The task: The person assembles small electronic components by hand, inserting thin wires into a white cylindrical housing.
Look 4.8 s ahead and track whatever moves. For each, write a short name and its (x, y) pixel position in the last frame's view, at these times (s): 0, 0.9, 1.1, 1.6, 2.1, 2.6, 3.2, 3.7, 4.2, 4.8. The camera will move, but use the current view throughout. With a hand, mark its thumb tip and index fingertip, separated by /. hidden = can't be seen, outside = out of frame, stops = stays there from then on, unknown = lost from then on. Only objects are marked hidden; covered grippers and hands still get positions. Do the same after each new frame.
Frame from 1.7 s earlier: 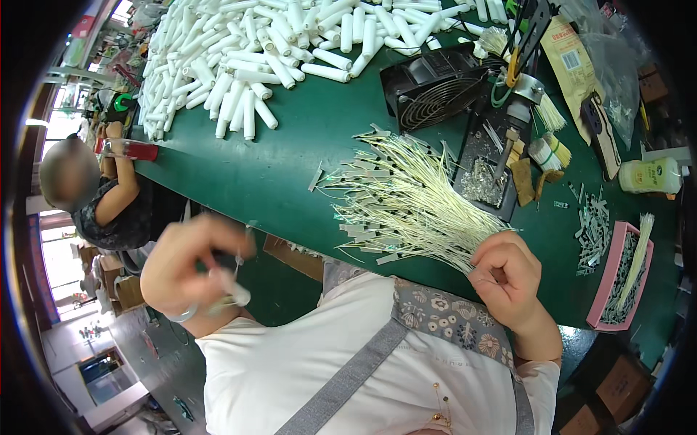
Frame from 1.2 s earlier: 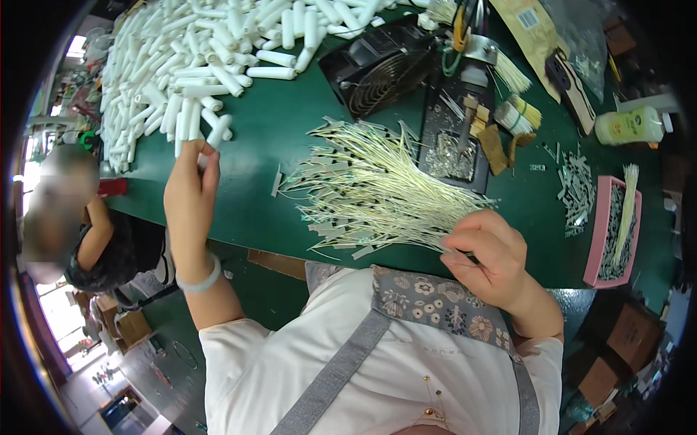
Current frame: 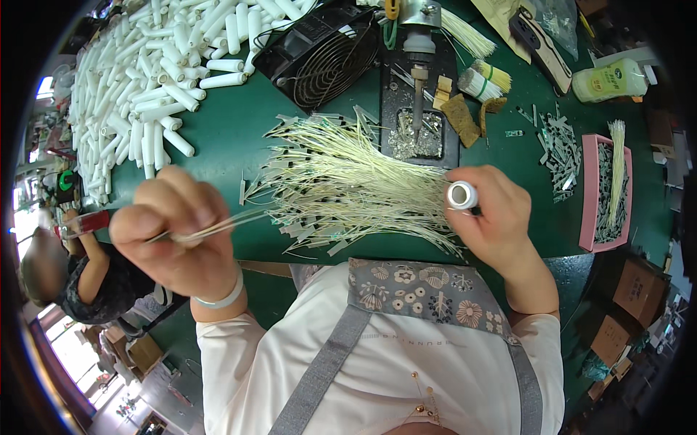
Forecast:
white cylindrical housing: (462, 196) (430, 231) (423, 241) (505, 214) (463, 214) (449, 194) (466, 192) (443, 190) (425, 202) (418, 200)
thin wire pair with small circuit board: (212, 229) (135, 168) (123, 165) (357, 223) (416, 206) (406, 199) (410, 205) (402, 202) (402, 212) (394, 198)
left hand: (141, 261)/(159, 233) (119, 179)/(131, 162) (98, 191)/(110, 171) (365, 214)/(374, 207) (401, 206)/(403, 203) (392, 213)/(390, 201) (399, 212)/(400, 199) (393, 202)/(390, 192) (405, 199)/(393, 195) (395, 183)/(388, 182)
right hand: (448, 200)/(453, 178) (421, 226)/(422, 207) (417, 231)/(415, 215) (483, 229)/(486, 218) (436, 221)/(442, 199) (424, 211)/(426, 204) (458, 215)/(463, 149) (433, 215)/(420, 183) (408, 227)/(427, 203) (414, 223)/(430, 206)

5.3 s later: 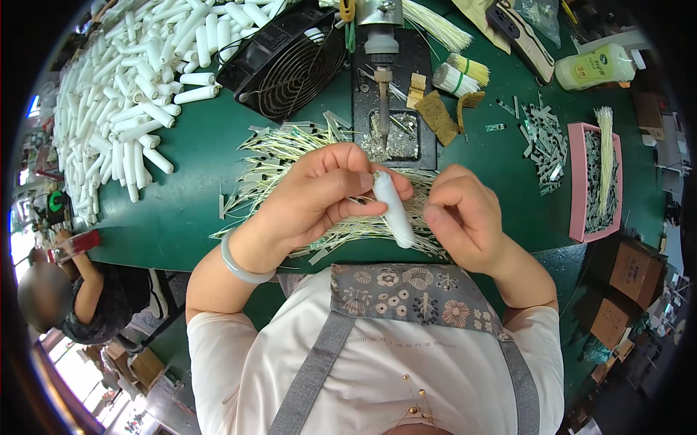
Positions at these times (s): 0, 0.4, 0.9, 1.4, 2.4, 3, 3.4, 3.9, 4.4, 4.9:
white cylindrical housing: (393, 209) (394, 200) (395, 195) (394, 189) (385, 207) (385, 198) (387, 199) (391, 194) (392, 190) (392, 186)
thin wire pair with small circuit board: (364, 198) (371, 188) (373, 177) (371, 171) (379, 210) (369, 199) (368, 197) (373, 185) (373, 177) (373, 176)
thin solder wire: (427, 203) (401, 171) (401, 159) (400, 154) (405, 239) (408, 226) (408, 236) (409, 178) (400, 165) (398, 160)
left hand: (362, 181)/(362, 176) (375, 171)/(370, 171) (373, 160)/(373, 160) (371, 154)/(371, 156) (372, 189)/(369, 191) (368, 189)/(366, 191) (367, 182)/(363, 185) (369, 174)/(366, 171) (371, 165)/(369, 166) (371, 160)/(366, 162)
right hand: (420, 217)/(431, 202) (413, 182)/(423, 172) (407, 168)/(416, 161) (407, 162)/(417, 155) (396, 217)/(405, 214) (399, 213)/(411, 195) (391, 225)/(411, 212) (420, 186)/(427, 177) (414, 168)/(417, 162) unknown

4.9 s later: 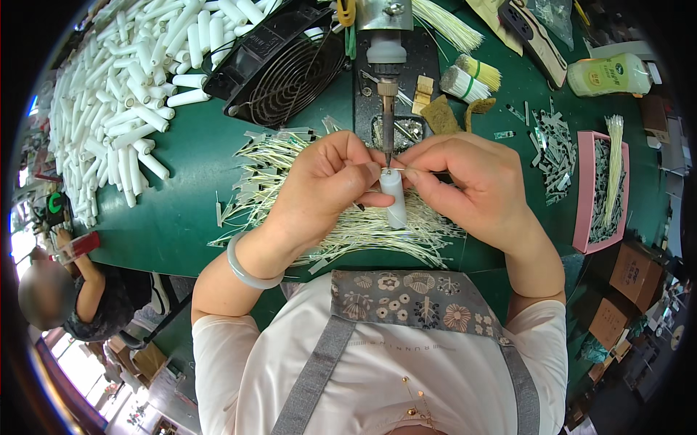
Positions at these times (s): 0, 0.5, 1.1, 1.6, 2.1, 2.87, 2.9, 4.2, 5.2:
white cylindrical housing: (393, 198) (392, 197) (392, 206) (372, 257) (195, 286) hidden hidden hidden hidden
white cylindrical housing: (154, 165) (154, 165) (154, 165) (154, 165) (154, 165) (350, 260) (357, 251) (402, 254) (402, 202)
thin wire pair with small circuit board: (374, 187) (373, 185) (374, 195) (350, 258) (214, 304) hidden hidden hidden hidden
thin solder wire: (401, 172) (400, 168) (412, 186) (400, 282) (396, 268) hidden hidden hidden hidden
left hand: (372, 170)/(367, 173) (369, 168)/(361, 173) (369, 182)/(365, 182) (339, 237)/(332, 237) (163, 246)/(150, 230) (302, 298)/(288, 272) (288, 279)/(265, 250) (374, 214)/(366, 227) (363, 220)/(359, 207)

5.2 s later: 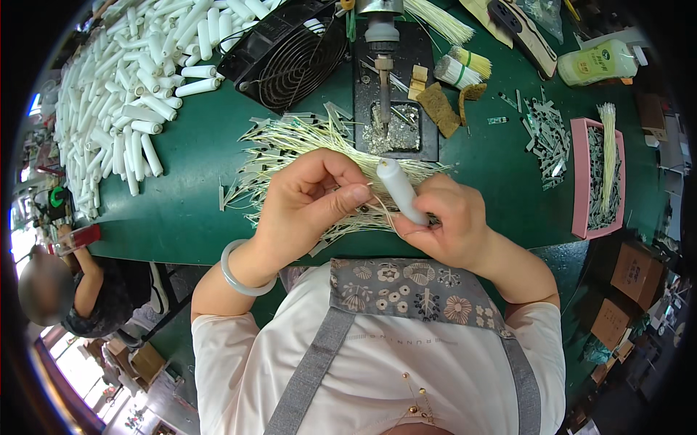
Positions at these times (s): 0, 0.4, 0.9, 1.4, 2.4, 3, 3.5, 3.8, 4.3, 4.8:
white cylindrical housing: (401, 191) (390, 194) (389, 201) (390, 193) (395, 191) (390, 193) (392, 196) (388, 191) (387, 195) (392, 201)
thin wire pair with small circuit board: (380, 203) (371, 205) (367, 197) (371, 183) (374, 177) (375, 195) (369, 177) (361, 172) (361, 178) (366, 182)
thin solder wire: hidden hidden (411, 188) (398, 159) (400, 148) (405, 209) (412, 195) (414, 206) (417, 225) (421, 224)
left hand: (362, 196)/(358, 184) (370, 179)/(358, 182) (368, 172)/(356, 176) (372, 160)/(365, 161) (370, 152)/(365, 152) (369, 169)/(362, 171) (375, 189)/(372, 180) (361, 166)/(357, 168) (354, 162)/(352, 167) (365, 165)/(364, 165)
right hand: (391, 222)/(415, 197) (390, 217)/(403, 214) (420, 192)/(425, 183) (406, 167)/(411, 156) (409, 156)/(415, 150) (402, 205)/(405, 198) (406, 198)/(417, 184) (403, 208)/(424, 195) (394, 211)/(419, 208) (407, 214)/(426, 202)

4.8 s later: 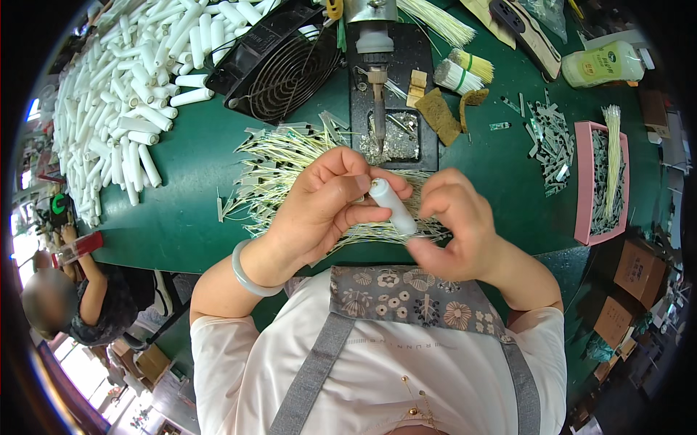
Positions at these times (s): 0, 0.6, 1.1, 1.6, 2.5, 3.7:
white cylindrical housing: (393, 207) (394, 193) (394, 193) (394, 191) (394, 188) (155, 307)
thin wire pair with small circuit board: (366, 194) (371, 183) (370, 180) (371, 177) (370, 174) (141, 312)
thin solder wire: (421, 236) (400, 167) (398, 163) (398, 162) (397, 159) (487, 205)
left hand: (365, 176)/(364, 176) (370, 165)/(370, 167) (369, 158)/(369, 162) (370, 158)/(371, 160) (368, 155)/(368, 155) (133, 316)/(136, 315)
right hand: (407, 225)/(426, 214) (410, 173)/(421, 166) (407, 173)/(420, 168) (407, 171)/(421, 168) (405, 166)/(416, 164) (487, 145)/(494, 150)

